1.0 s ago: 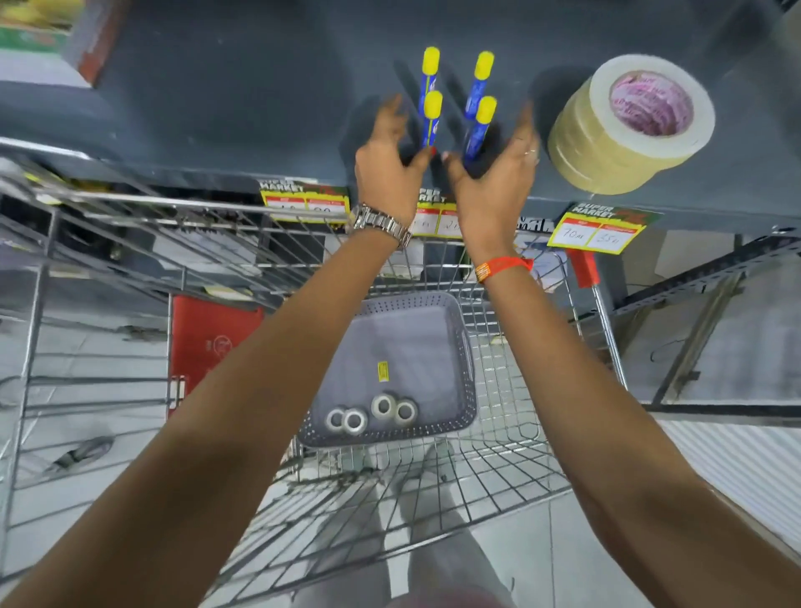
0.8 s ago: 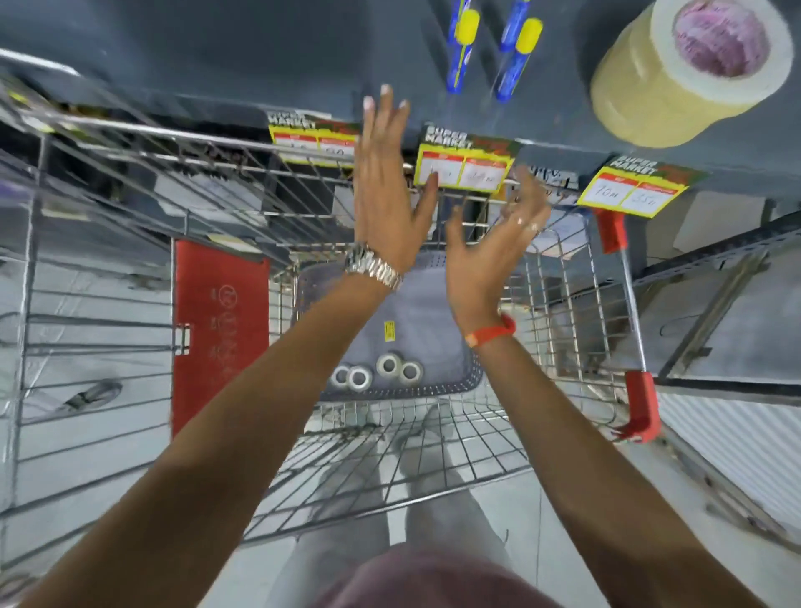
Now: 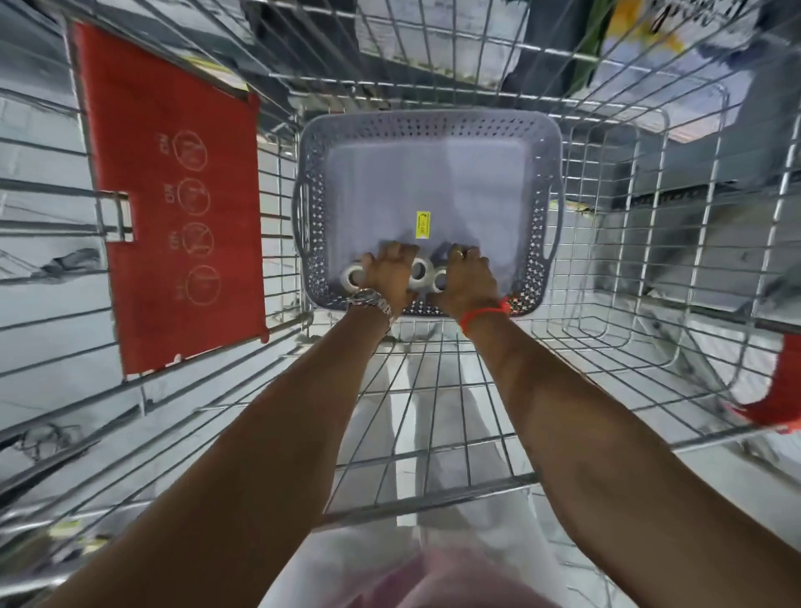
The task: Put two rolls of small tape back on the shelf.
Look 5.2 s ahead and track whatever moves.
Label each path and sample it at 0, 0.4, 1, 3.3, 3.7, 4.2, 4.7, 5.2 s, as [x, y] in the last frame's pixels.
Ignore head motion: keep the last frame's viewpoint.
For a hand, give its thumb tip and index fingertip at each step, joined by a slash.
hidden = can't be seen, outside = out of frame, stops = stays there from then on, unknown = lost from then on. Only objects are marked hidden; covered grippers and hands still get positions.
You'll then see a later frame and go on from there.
small clear tape roll: [419, 272] [417, 261] outside hidden outside stops
small clear tape roll: [441, 280] [454, 271] outside hidden outside stops
small clear tape roll: [353, 277] [353, 277] [353, 277] [361, 259] [336, 108] hidden outside outside
small clear tape roll: [383, 289] [383, 289] [383, 289] [372, 265] [439, 13] hidden outside outside
left hand: [414, 287]/[412, 243] [412, 280]/[412, 237] outside [368, 274]/[364, 244] [360, 150]/[338, 89] unknown
right hand: [427, 294]/[453, 249] [447, 287]/[460, 241] [509, 45]/outside [370, 272]/[374, 239] [404, 65]/outside unknown

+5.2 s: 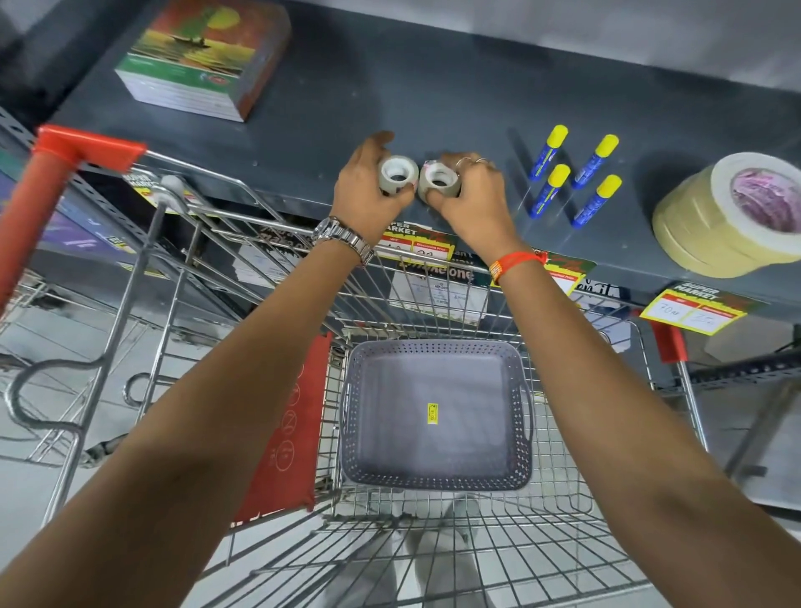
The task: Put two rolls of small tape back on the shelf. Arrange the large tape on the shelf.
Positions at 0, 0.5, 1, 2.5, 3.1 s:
stack of large masking tape rolls: [731, 214] [731, 214] [731, 214] [647, 228] [646, 228]
left hand: [416, 185]/[388, 139] [372, 125]/[376, 144] [387, 135]/[368, 122] [693, 175]/[669, 186] [689, 174]/[691, 177]
right hand: [424, 188]/[430, 180] [464, 144]/[457, 163] [472, 161]/[485, 162] outside outside/[784, 196]

